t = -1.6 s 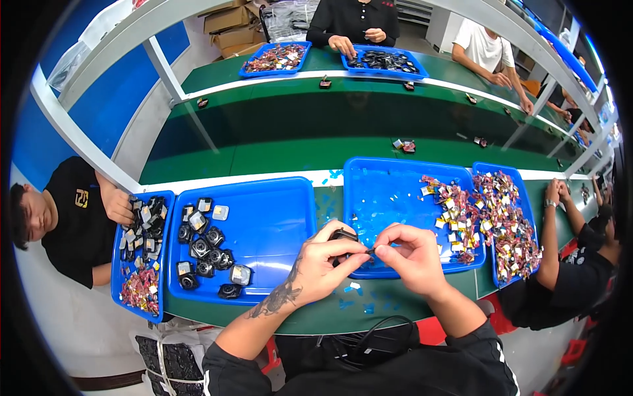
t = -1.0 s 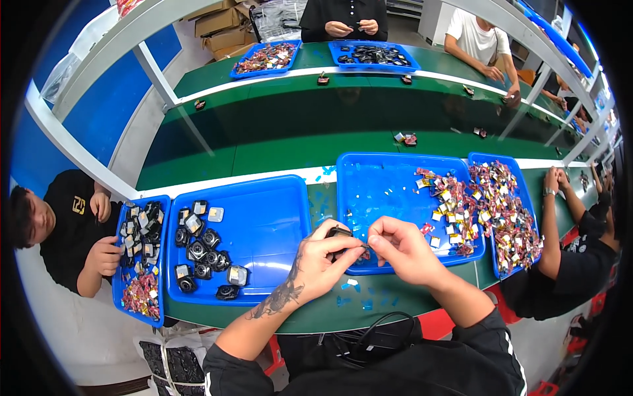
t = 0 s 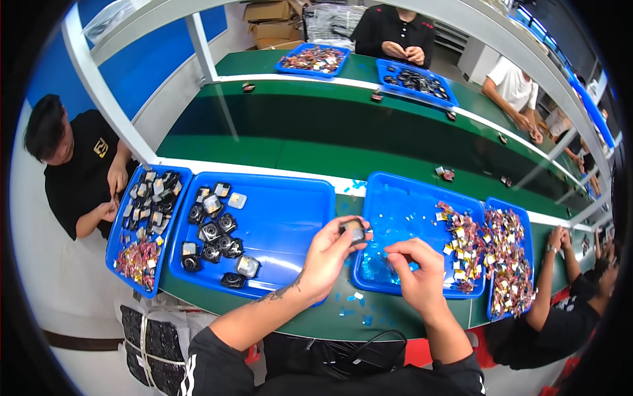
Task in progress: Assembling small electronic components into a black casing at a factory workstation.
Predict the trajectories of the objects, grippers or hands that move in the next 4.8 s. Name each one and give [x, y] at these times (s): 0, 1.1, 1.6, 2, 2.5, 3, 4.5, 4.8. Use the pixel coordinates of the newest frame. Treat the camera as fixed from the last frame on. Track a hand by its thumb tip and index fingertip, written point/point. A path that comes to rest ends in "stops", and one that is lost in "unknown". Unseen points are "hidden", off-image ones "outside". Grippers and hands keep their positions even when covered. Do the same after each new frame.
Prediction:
black square casing: [353, 231] [371, 238] [375, 234] [375, 236] [375, 237] [382, 252] [371, 235] [370, 236]
wired circuit board with battery: [388, 257] [383, 257] [374, 265] [373, 265] [373, 265] [376, 271] hidden hidden
left hand: [350, 230]/[357, 215] [367, 244]/[373, 229] [370, 249]/[380, 229] [370, 252]/[381, 231] [371, 254]/[380, 232] [369, 263]/[381, 239] [359, 247]/[368, 224] [359, 250]/[368, 226]
right hand: [390, 257]/[389, 250] [388, 249]/[390, 242] [377, 245]/[378, 238] [378, 246]/[386, 242] [376, 247]/[386, 241] [386, 251]/[411, 251] [378, 249]/[379, 241] [377, 248]/[378, 243]

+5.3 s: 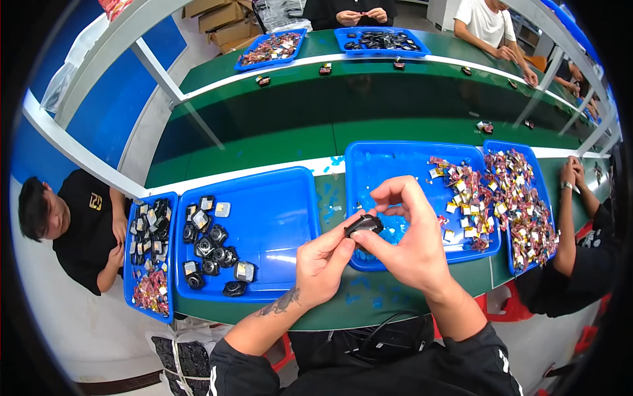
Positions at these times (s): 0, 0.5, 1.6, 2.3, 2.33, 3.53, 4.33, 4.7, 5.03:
black square casing: [363, 226] [371, 223] [337, 226] [340, 219] [338, 218] [364, 127] [399, 124] stops
wired circuit board with battery: hidden hidden [355, 242] [351, 222] [350, 221] [361, 122] [398, 119] stops
black square casing: [245, 272] [245, 272] [245, 272] [245, 272] [245, 272] [245, 272] [240, 270] [285, 218] [333, 205]
left hand: [350, 241]/[357, 213] [347, 230]/[354, 204] [354, 239]/[363, 225] [362, 241]/[364, 215] [362, 240]/[363, 213] outside [181, 276]/[174, 264] [276, 207]/[290, 203] [344, 204]/[347, 196]
right hand: [363, 229]/[378, 199] [357, 226]/[369, 199] [377, 235]/[378, 230] [375, 232]/[388, 216] [375, 230]/[389, 215] [376, 131]/[379, 117] [243, 269]/[239, 259] [309, 226]/[309, 206] [434, 230]/[437, 222]

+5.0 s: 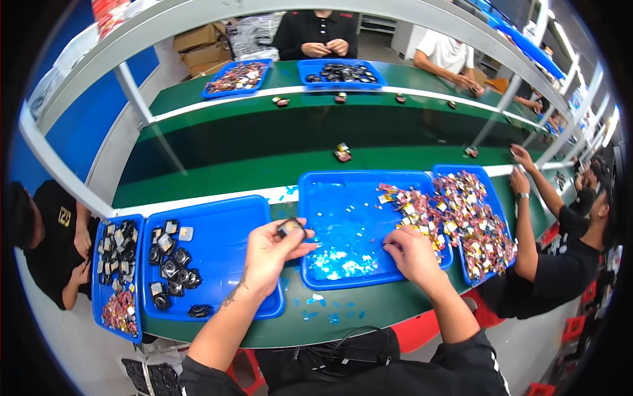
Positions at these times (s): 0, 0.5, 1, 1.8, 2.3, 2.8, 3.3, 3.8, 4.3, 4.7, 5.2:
black square casing: [290, 230] [310, 242] [305, 247] [305, 242] [314, 239] [320, 239] [325, 242] [315, 235] [318, 249] [323, 258] [328, 253]
wired circuit board with battery: [393, 247] [340, 252] [331, 251] [336, 243] [320, 263] [322, 267] [323, 269] [325, 255] [332, 267] [325, 269] [321, 257]
left hand: [300, 229]/[303, 222] [334, 264]/[336, 253] [327, 261]/[326, 254] [305, 247]/[307, 223] [312, 256]/[310, 226] [314, 256]/[314, 228] [314, 260]/[318, 232] [299, 245]/[301, 219] [316, 267]/[320, 251] [320, 270]/[325, 261] [319, 265]/[319, 235]
right hand: [388, 250]/[390, 243] [349, 255]/[338, 244] [334, 244]/[337, 241] [351, 242]/[351, 235] [322, 251]/[321, 243] [322, 249]/[321, 244] [323, 254]/[324, 251] [331, 257]/[336, 248] [335, 257]/[334, 255] [333, 263]/[336, 250] [333, 256]/[341, 235]

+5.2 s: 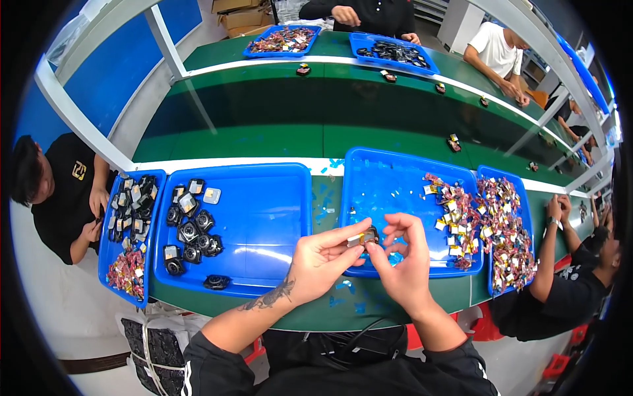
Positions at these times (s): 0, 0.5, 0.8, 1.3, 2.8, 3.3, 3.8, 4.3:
black square casing: [366, 238] [345, 223] [368, 126] [431, 142] stops
wired circuit board with battery: [357, 240] [332, 221] [360, 123] [429, 136] stops
black square casing: [212, 195] [212, 195] [212, 195] [212, 195] [337, 224] [344, 218] [364, 234] [357, 241]
wired circuit board with battery: hidden hidden hidden hidden hidden [469, 217] [395, 259] [377, 251]
left hand: [361, 251]/[366, 218] [348, 227]/[347, 200] [221, 190]/[219, 177] [194, 198]/[189, 188] [338, 222]/[340, 201] [348, 227]/[349, 199] [381, 264]/[389, 246] [372, 258]/[372, 248]
right hand: [374, 242]/[388, 221] [361, 231]/[367, 198] [370, 133]/[379, 120] [278, 163]/[276, 157] [461, 215]/[465, 204] [469, 225]/[470, 213] [415, 254]/[418, 244] [385, 246]/[388, 242]

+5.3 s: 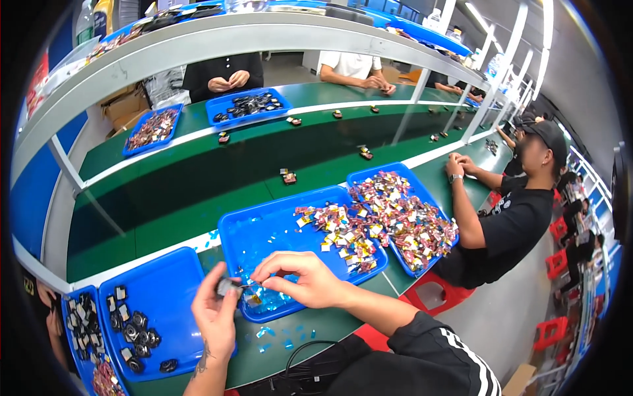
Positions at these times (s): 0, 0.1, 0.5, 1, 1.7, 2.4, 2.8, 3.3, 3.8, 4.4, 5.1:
black square casing: [228, 287] [220, 287] [248, 282] [247, 281] [247, 276] [247, 278] [250, 281] [253, 281] [245, 284] [249, 296] [245, 297]
wired circuit board with battery: [253, 292] [268, 284] [246, 310] [249, 303] [254, 298] [253, 303] [255, 307] [260, 305] [255, 305] [259, 325] [257, 311]
left hand: [233, 288]/[222, 266] [223, 282]/[208, 258] [247, 286]/[242, 276] [252, 293]/[245, 269] stops
right hand: [266, 285]/[258, 279] [277, 282]/[265, 274] [261, 293]/[257, 284] [255, 289]/[247, 283] [261, 285]/[254, 279] [253, 285]/[256, 276] [253, 289]/[262, 286] [260, 287]/[272, 270] [271, 301]/[266, 295] [277, 318]/[271, 313] [267, 299]/[266, 294]

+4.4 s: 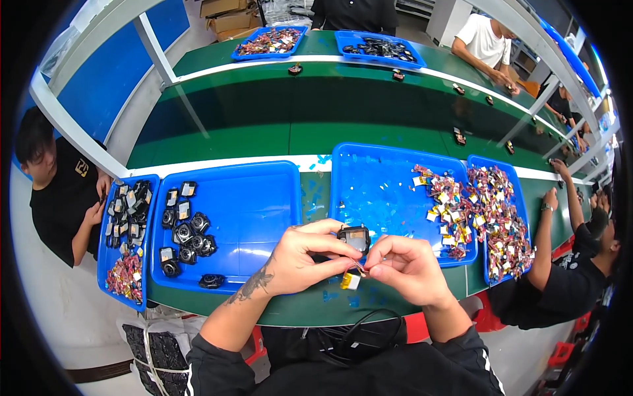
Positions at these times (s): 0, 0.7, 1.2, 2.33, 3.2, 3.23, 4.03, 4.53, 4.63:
black square casing: [354, 239] [345, 238] [353, 228] [371, 126] [393, 127] stops
wired circuit board with battery: [353, 274] [355, 258] [359, 246] [366, 126] [390, 126] stops
black square casing: [199, 223] [199, 223] [199, 223] [199, 223] [237, 215] [247, 216] [314, 205] [321, 218] [319, 217]
wired circuit board with battery: hidden hidden hidden hidden hidden hidden [431, 181] [455, 171] [446, 168]
left hand: [347, 263]/[357, 251] [346, 255]/[348, 247] [351, 247]/[359, 223] [194, 244]/[192, 233] [134, 225]/[128, 214] [149, 214]/[144, 201] [319, 198]/[316, 194] [325, 213]/[325, 202] [324, 212]/[326, 199]
right hand: [370, 273]/[366, 264] [366, 247]/[365, 242] [363, 241]/[377, 218] [377, 120]/[383, 109] [240, 207]/[229, 206] [251, 202]/[239, 207] [439, 187]/[444, 187] [466, 174]/[463, 170] [461, 178]/[456, 172]

